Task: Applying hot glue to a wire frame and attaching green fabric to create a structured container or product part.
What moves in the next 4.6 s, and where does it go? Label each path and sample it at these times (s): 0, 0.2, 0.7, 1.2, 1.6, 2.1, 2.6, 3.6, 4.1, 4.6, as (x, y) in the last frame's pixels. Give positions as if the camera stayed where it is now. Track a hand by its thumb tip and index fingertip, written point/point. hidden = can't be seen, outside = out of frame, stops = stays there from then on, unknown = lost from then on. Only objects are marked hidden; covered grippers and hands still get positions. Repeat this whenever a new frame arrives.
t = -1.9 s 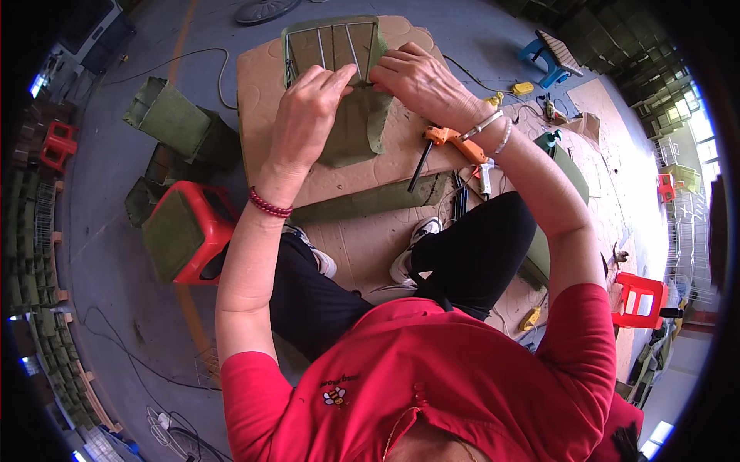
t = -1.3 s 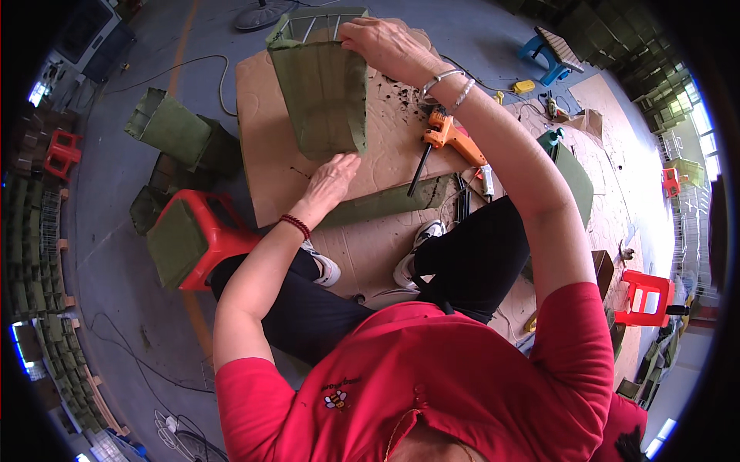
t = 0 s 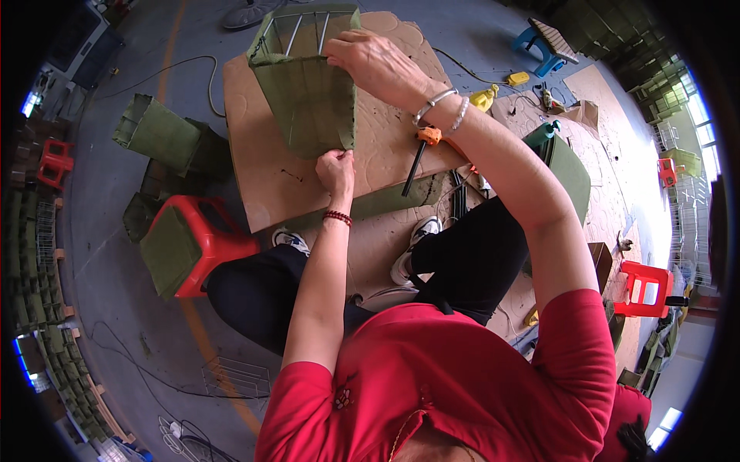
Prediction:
green fabric-covered wire frame: (308, 79) (315, 74) (333, 78) (337, 70) (322, 87) (320, 86) (306, 94) (319, 100) (317, 99) (318, 89)
left hand: (350, 149)/(349, 155) (351, 143)/(343, 152) (298, 139)/(290, 140) (338, 102)/(347, 84) (300, 93)/(308, 74) (294, 115)/(303, 98) (283, 136)/(289, 123) (292, 166)/(299, 153) (299, 163)/(306, 148) (325, 151)/(332, 122)
right hand: (338, 61)/(338, 54) (344, 63)/(351, 57) (365, 88)/(368, 81) (368, 103)/(365, 95) (358, 109)/(358, 100) (357, 112)/(360, 104) (392, 95)/(366, 80) (400, 106)/(386, 99) (402, 122)/(378, 112) (389, 86)/(385, 66)

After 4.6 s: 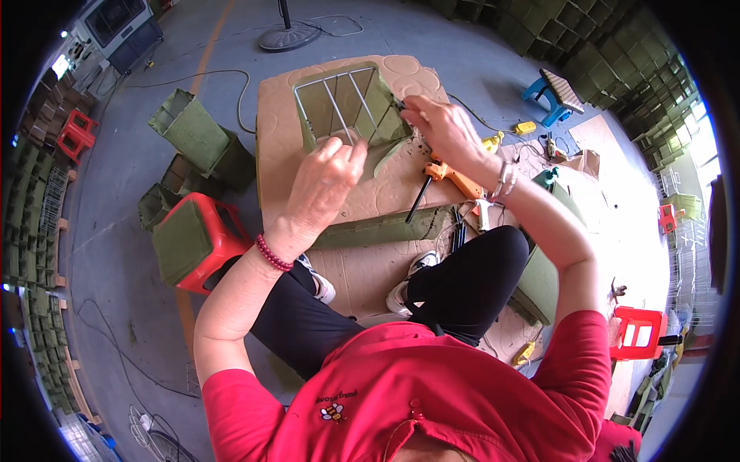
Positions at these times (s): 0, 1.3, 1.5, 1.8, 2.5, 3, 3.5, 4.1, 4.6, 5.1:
green fabric-covered wire frame: (349, 115) (334, 126) (333, 121) (334, 116) (338, 114) (336, 120) (335, 118) (331, 122) stops
left hand: (348, 167)/(358, 145) (331, 175)/(334, 163) (338, 160)/(341, 143) (341, 149)/(343, 133) (356, 149)/(360, 130) (336, 163)/(344, 153) (340, 150)/(345, 139) (355, 139)/(371, 112) (311, 142)/(318, 128) (332, 138)/(332, 127)
right hand: (407, 121)/(406, 105) (371, 170)/(369, 156) (372, 159)/(368, 145) (369, 146)/(363, 132) (367, 158)/(366, 142) (361, 159)/(366, 149) (373, 166)/(365, 146) (375, 151)/(373, 143) (366, 155)/(356, 132) (359, 148)/(348, 139)

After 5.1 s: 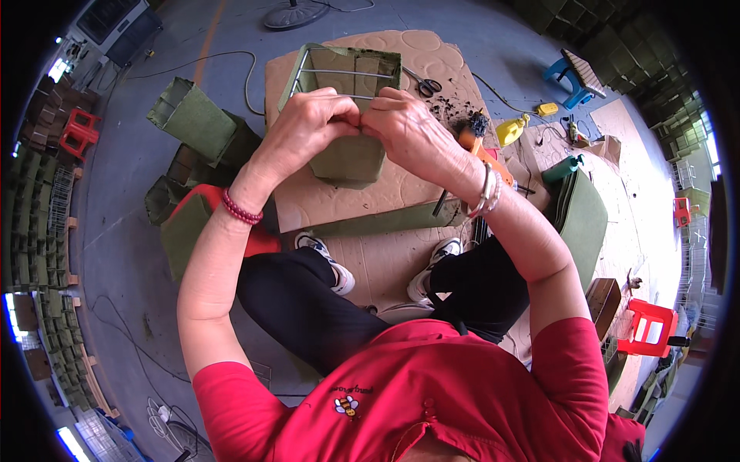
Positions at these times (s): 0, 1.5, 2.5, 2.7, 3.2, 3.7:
green fabric-covered wire frame: (345, 106) (343, 104) (355, 106) (354, 108) (350, 110) (365, 106)
left hand: (351, 128)/(351, 116) (350, 135)/(369, 99) (369, 146)/(388, 111) (371, 147)/(390, 112) (370, 148)/(383, 114) (350, 124)/(363, 90)
right hand: (382, 139)/(369, 129) (373, 141)/(369, 131) (406, 123)/(417, 143) (403, 117)/(418, 141) (400, 137)/(422, 146) (410, 137)/(407, 130)

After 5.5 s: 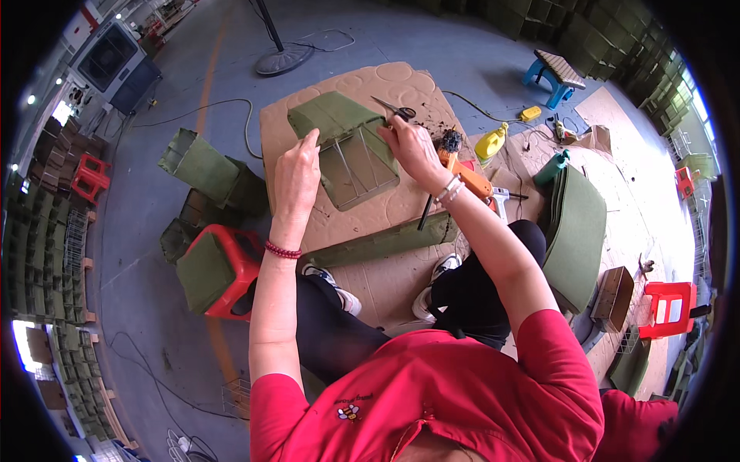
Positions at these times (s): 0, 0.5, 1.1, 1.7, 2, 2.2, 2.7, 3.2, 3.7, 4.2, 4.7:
orange hot glue gun: (454, 165) (446, 166) (493, 149) (409, 229) (399, 223) (399, 220) (399, 220) (402, 223) (399, 221) (400, 227) (392, 237)
left hand: (316, 147)/(315, 131) (331, 142)/(326, 133) (328, 146)/(320, 134) (320, 156)/(319, 143) (321, 151)/(316, 139) (321, 150)/(316, 139) (321, 145)/(315, 136) (319, 144)/(312, 136) (316, 143)/(310, 135) (308, 147)/(304, 138) (294, 155)/(291, 145)
right hand: (381, 130)/(386, 128) (450, 160)/(453, 153) (478, 168)/(482, 155) (404, 261)/(399, 249) (393, 256)/(387, 244) (396, 254)/(387, 238) (398, 250)/(391, 238) (398, 255)/(392, 246) (394, 252)/(390, 244) (394, 257)/(390, 242) (384, 267)/(381, 251)

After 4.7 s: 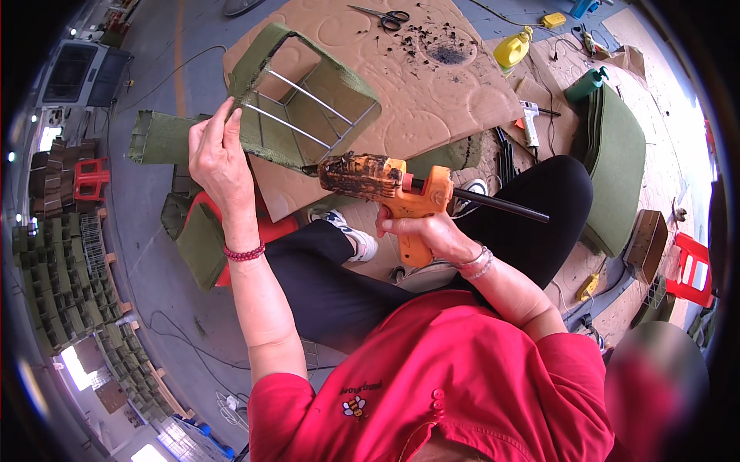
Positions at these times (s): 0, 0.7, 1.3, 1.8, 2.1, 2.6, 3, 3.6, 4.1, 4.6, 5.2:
orange hot glue gun: (390, 189) (402, 194) (421, 188) (425, 185) (434, 179) (433, 178) (441, 173) (448, 166) (440, 173) (459, 159) (463, 154)
left hand: (236, 111)/(230, 99) (245, 110)/(239, 95) (263, 98)/(252, 85) (263, 93)/(252, 82) (263, 92)/(252, 82) (262, 92)/(250, 81) (263, 90)/(252, 79) (264, 89)/(251, 79) (261, 87)/(252, 76) (271, 79)/(259, 72) (277, 78)/(266, 63)
right hand: (385, 228)/(379, 205) (394, 234)/(397, 222) (406, 230)/(407, 212) (409, 226)/(411, 210) (418, 219)/(422, 201) (417, 217)/(421, 198) (422, 212)/(426, 187) (429, 204)/(433, 187) (424, 209)/(427, 188) (439, 197)/(439, 175) (442, 189)/(445, 172)

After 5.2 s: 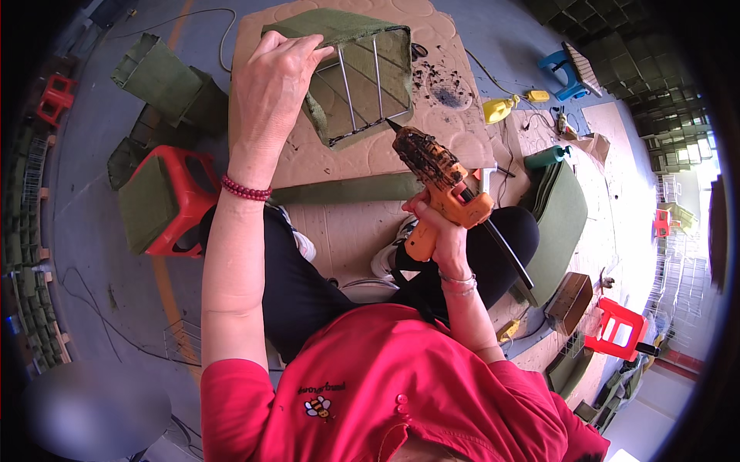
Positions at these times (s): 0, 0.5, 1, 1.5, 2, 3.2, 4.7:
green fabric-covered wire frame: (345, 72) (344, 72) (346, 72) (347, 72) (349, 72) (366, 77) (367, 74)
orange hot glue gun: (443, 181) (450, 180) (456, 175) (457, 176) (454, 177) (462, 183) (457, 184)
left hand: (324, 53)/(323, 35) (325, 52)/(323, 37) (326, 53)/(324, 38) (331, 52)/(324, 46) (330, 52)/(328, 38) (391, 52)/(381, 52) (402, 49)/(398, 38)
right hand: (416, 207)/(422, 193) (419, 205)/(426, 193) (426, 199)/(433, 187) (426, 200)/(433, 188) (425, 201)/(431, 189) (438, 202)/(442, 190) (432, 208)/(436, 194)

